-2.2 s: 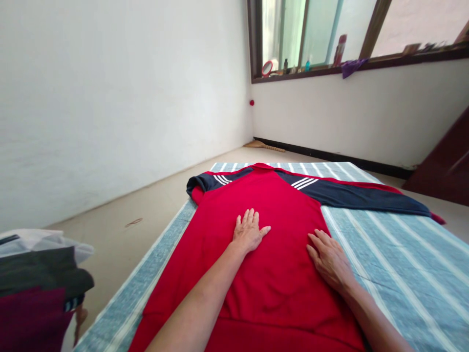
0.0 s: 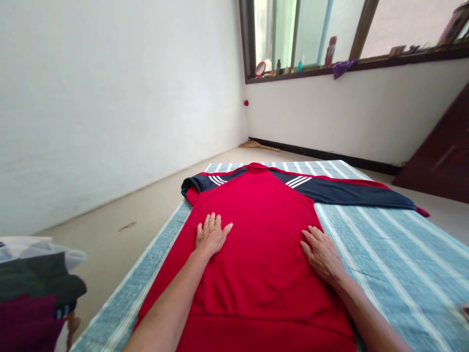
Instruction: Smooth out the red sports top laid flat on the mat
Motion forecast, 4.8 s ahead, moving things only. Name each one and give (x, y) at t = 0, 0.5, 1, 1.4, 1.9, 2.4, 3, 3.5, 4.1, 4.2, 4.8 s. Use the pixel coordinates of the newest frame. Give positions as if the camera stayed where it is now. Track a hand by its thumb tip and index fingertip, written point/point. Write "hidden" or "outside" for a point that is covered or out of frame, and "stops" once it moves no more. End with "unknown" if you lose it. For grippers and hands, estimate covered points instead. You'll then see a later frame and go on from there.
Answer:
left hand: (229, 225)/(218, 217) (229, 225)/(218, 216) (229, 225)/(219, 216) (252, 233)/(241, 219) (302, 271)/(290, 242) (312, 258)/(294, 231) (321, 283)/(299, 243) (312, 276)/(293, 243) unknown

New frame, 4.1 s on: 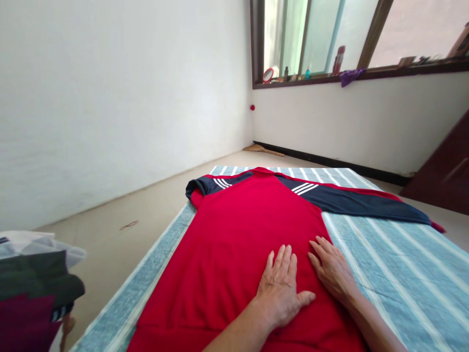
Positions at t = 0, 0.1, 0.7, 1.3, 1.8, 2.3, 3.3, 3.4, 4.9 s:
right hand: (311, 255)/(309, 243) (311, 254)/(309, 243) (311, 254)/(309, 243) (311, 254)/(309, 243) (310, 254)/(309, 243) (310, 254)/(309, 243) (310, 254)/(309, 242) (310, 254)/(309, 242) (299, 248)/(303, 234)

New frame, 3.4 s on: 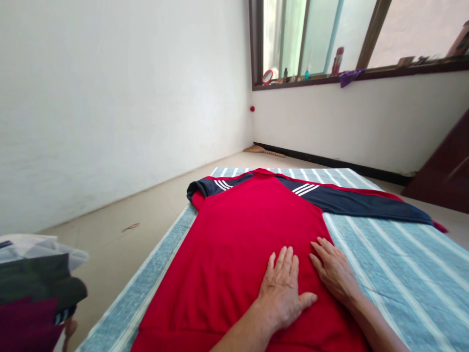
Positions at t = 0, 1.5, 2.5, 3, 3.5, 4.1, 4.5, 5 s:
left hand: (318, 296)/(298, 257) (308, 284)/(289, 251) (309, 284)/(286, 253) (307, 285)/(286, 252) (304, 285)/(285, 252) (285, 272)/(286, 252) (302, 282)/(288, 253) (290, 270)/(292, 257)
right hand: (312, 255)/(310, 243) (301, 249)/(304, 235) (301, 248)/(305, 236) (301, 247)/(305, 235) (300, 247)/(304, 235) (300, 247)/(304, 236) (303, 249)/(307, 235) (304, 252)/(304, 239)

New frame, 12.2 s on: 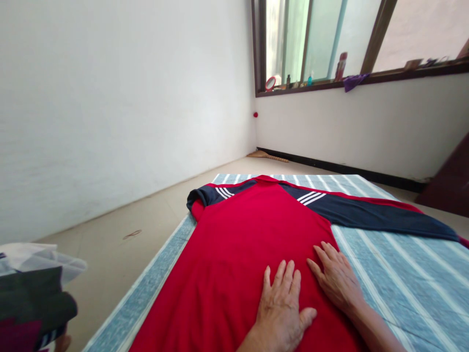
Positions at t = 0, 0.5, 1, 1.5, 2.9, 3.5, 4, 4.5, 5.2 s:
right hand: (311, 261)/(314, 248) (311, 261)/(314, 248) (311, 261)/(315, 247) (311, 261)/(314, 248) (304, 268)/(302, 249) (306, 266)/(307, 249) (311, 262)/(312, 248) stops

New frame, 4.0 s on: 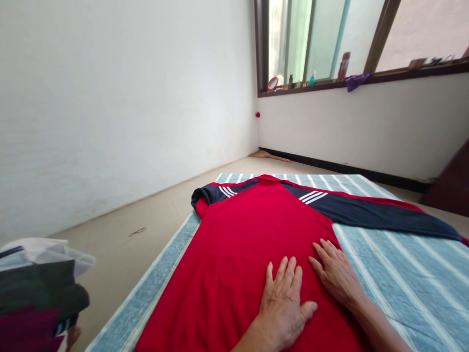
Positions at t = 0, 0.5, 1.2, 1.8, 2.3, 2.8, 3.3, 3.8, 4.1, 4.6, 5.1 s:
right hand: (312, 259)/(314, 245) (312, 258)/(313, 245) (312, 258)/(314, 245) (312, 258)/(314, 246) (313, 258)/(314, 246) (312, 258)/(314, 246) (313, 258)/(314, 246) (313, 258)/(314, 246) (313, 258)/(314, 246) (312, 258)/(314, 246) (329, 250)/(330, 241)

